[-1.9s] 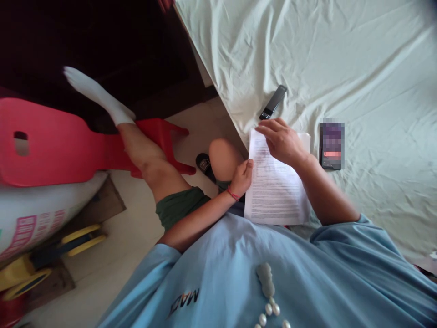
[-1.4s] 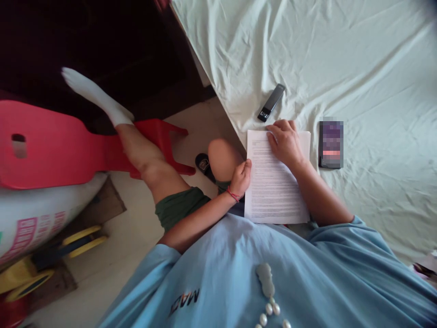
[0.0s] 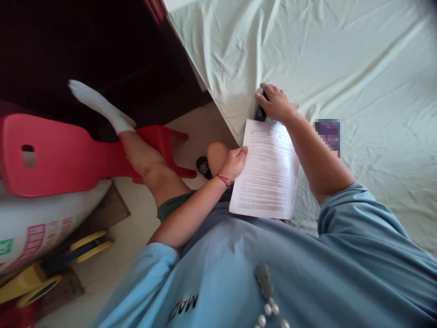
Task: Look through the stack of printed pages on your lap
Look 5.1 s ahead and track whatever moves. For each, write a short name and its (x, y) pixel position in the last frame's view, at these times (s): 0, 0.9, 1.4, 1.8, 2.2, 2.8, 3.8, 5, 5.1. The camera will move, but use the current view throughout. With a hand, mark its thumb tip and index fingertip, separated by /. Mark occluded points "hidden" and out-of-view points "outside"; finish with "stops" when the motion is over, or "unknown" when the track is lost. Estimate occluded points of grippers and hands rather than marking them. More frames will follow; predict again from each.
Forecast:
stack of printed pages: (267, 169) (272, 174) (273, 180) (275, 182) (275, 182) (280, 180) stops
black stapler: (262, 105) (260, 116) stops
left hand: (250, 144)/(247, 160) (257, 157)/(257, 168) (256, 172)/(257, 181) (258, 175)/(259, 182) (251, 169)/(249, 171) (261, 149)/(256, 158) (264, 150)/(258, 159) stops
right hand: (254, 95)/(256, 87) (253, 108)/(254, 93) (277, 118)/(273, 122) (268, 135)/(265, 141) (270, 136)/(268, 141) (273, 135)/(270, 140) (271, 138)/(261, 132) (264, 144)/(256, 135) (267, 141)/(259, 131)

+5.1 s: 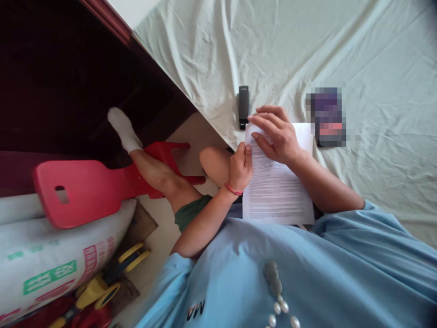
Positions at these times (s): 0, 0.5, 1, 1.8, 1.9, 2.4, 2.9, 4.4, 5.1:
stack of printed pages: (278, 173) (271, 173) (271, 172) (273, 174) (273, 175) (270, 176) (272, 176) (266, 164) (267, 161)
left hand: (251, 145)/(250, 156) (243, 149)/(245, 149) (250, 176)/(256, 173) (243, 177)/(248, 188) (243, 177)/(251, 185) (243, 179)/(253, 187) (244, 179)/(256, 188) (240, 171)/(253, 178) (242, 173)/(237, 185)
right hand: (251, 134)/(242, 125) (265, 123)/(263, 130) (262, 124)/(260, 130) (263, 123)/(261, 131) (262, 124)/(260, 131) (258, 128)/(252, 131) (265, 123)/(256, 126) (287, 146)/(290, 149) (289, 148)/(294, 153)

